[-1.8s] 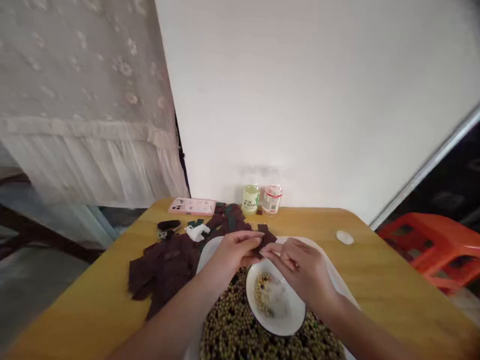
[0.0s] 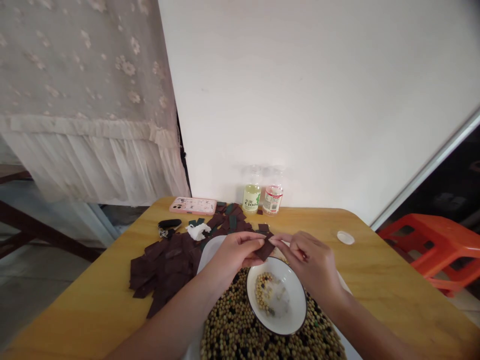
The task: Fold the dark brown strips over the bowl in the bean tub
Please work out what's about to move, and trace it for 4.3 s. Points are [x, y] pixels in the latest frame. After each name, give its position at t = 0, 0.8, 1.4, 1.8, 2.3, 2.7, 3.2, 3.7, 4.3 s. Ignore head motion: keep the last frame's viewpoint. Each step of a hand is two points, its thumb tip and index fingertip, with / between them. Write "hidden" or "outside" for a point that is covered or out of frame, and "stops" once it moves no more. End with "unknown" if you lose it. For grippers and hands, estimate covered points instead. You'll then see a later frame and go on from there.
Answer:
dark brown strip: [265, 249] [266, 249] [265, 249] [266, 250] [269, 253] [268, 247] [264, 238] [267, 238] [270, 251]

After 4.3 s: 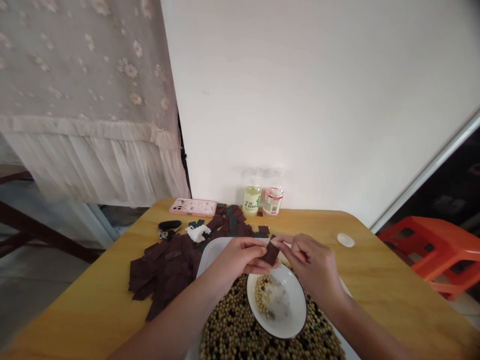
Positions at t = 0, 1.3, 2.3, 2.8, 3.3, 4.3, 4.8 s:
dark brown strip: [271, 253] [271, 254] [269, 243] [270, 247] [265, 237] stops
left hand: [266, 248]/[270, 245] [269, 247]/[272, 246] [264, 241]/[265, 240] [265, 243]/[267, 242] [261, 238]/[263, 235] stops
right hand: [281, 244]/[307, 266] [280, 246]/[304, 269] [279, 247]/[304, 271] [281, 246]/[306, 270] [277, 251]/[302, 275] [279, 248]/[302, 274] [275, 251]/[298, 276]

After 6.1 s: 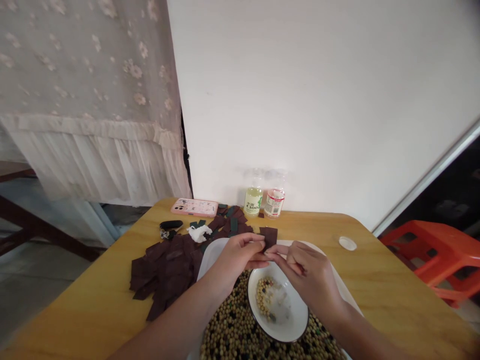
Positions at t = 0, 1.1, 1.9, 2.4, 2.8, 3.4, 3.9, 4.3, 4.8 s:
dark brown strip: [269, 238] [267, 238] [273, 240] [271, 239] [269, 238] [271, 239] [272, 243] [273, 244] [274, 249]
left hand: [263, 241]/[265, 240] [263, 242]/[265, 241] [270, 242]/[269, 246] [269, 240]/[267, 245] [269, 241]/[267, 246] [268, 241]/[267, 246] [270, 244]/[268, 249] [270, 243]/[271, 248] [271, 246]/[274, 249]
right hand: [278, 253]/[302, 279] [278, 253]/[299, 279] [281, 250]/[306, 274] [281, 250]/[302, 276] [281, 251]/[304, 277] [282, 251]/[304, 276] [282, 250]/[307, 275] [283, 249]/[308, 274] [287, 243]/[312, 267]

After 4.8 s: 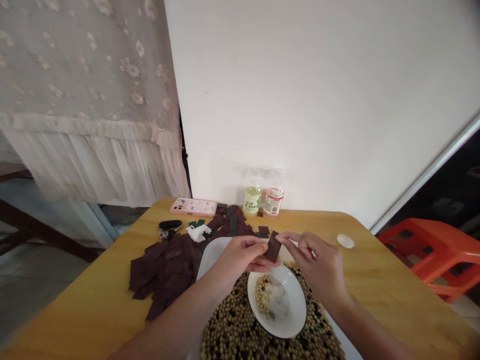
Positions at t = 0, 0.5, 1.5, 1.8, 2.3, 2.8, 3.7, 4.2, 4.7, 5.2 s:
dark brown strip: [273, 248] [265, 244] [268, 241] [269, 240] [267, 247] [267, 247] [269, 242] [269, 241] [268, 241] [265, 236]
left hand: [271, 245]/[273, 248] [267, 236]/[260, 241] [267, 234]/[258, 240] [266, 233]/[257, 242] [269, 238]/[263, 245] [270, 241]/[265, 246] [272, 239]/[266, 247] [272, 239]/[265, 248] [270, 238]/[263, 246] [267, 234]/[260, 243]
right hand: [286, 242]/[311, 265] [278, 246]/[301, 264] [282, 247]/[304, 272] [282, 247]/[307, 271] [279, 249]/[303, 264] [277, 252]/[294, 261] [281, 247]/[307, 265] [281, 246]/[308, 266] [280, 248]/[307, 269] [280, 251]/[308, 273]

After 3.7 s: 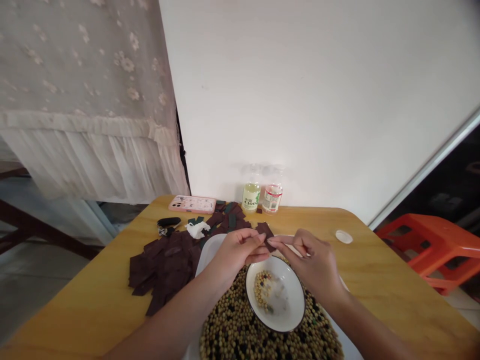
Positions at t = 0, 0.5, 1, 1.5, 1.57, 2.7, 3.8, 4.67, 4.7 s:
left hand: [270, 235]/[264, 243] [269, 234]/[263, 244] [268, 234]/[261, 242] [264, 230]/[258, 239] [264, 230]/[258, 239] [274, 249]/[272, 247] [270, 244]/[270, 237] stops
right hand: [278, 242]/[305, 260] [279, 242]/[306, 261] [278, 244]/[305, 264] [277, 247]/[305, 268] [280, 244]/[308, 265] [281, 238]/[307, 257] [277, 239]/[273, 238] stops

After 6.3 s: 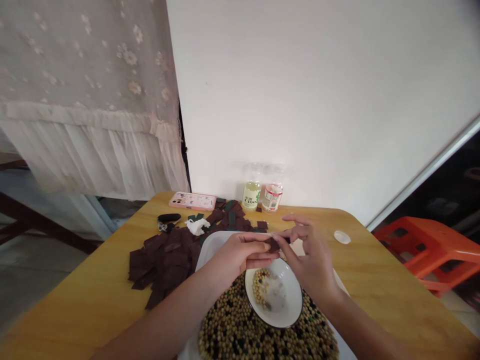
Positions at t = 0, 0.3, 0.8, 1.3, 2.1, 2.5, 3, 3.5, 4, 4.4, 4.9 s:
dark brown strip: [274, 243] [274, 242] [273, 243] [273, 239] [275, 233] [273, 233] [272, 238] [266, 243] [266, 242] [267, 245] [268, 248]
right hand: [283, 234]/[288, 239] [282, 236]/[289, 241] [282, 233]/[287, 241] [285, 232]/[291, 241] [281, 238]/[287, 249] [280, 238]/[287, 251] [286, 230]/[304, 234] [278, 240]/[289, 251] [279, 240]/[289, 253] [281, 237]/[285, 245] [281, 236]/[286, 246]

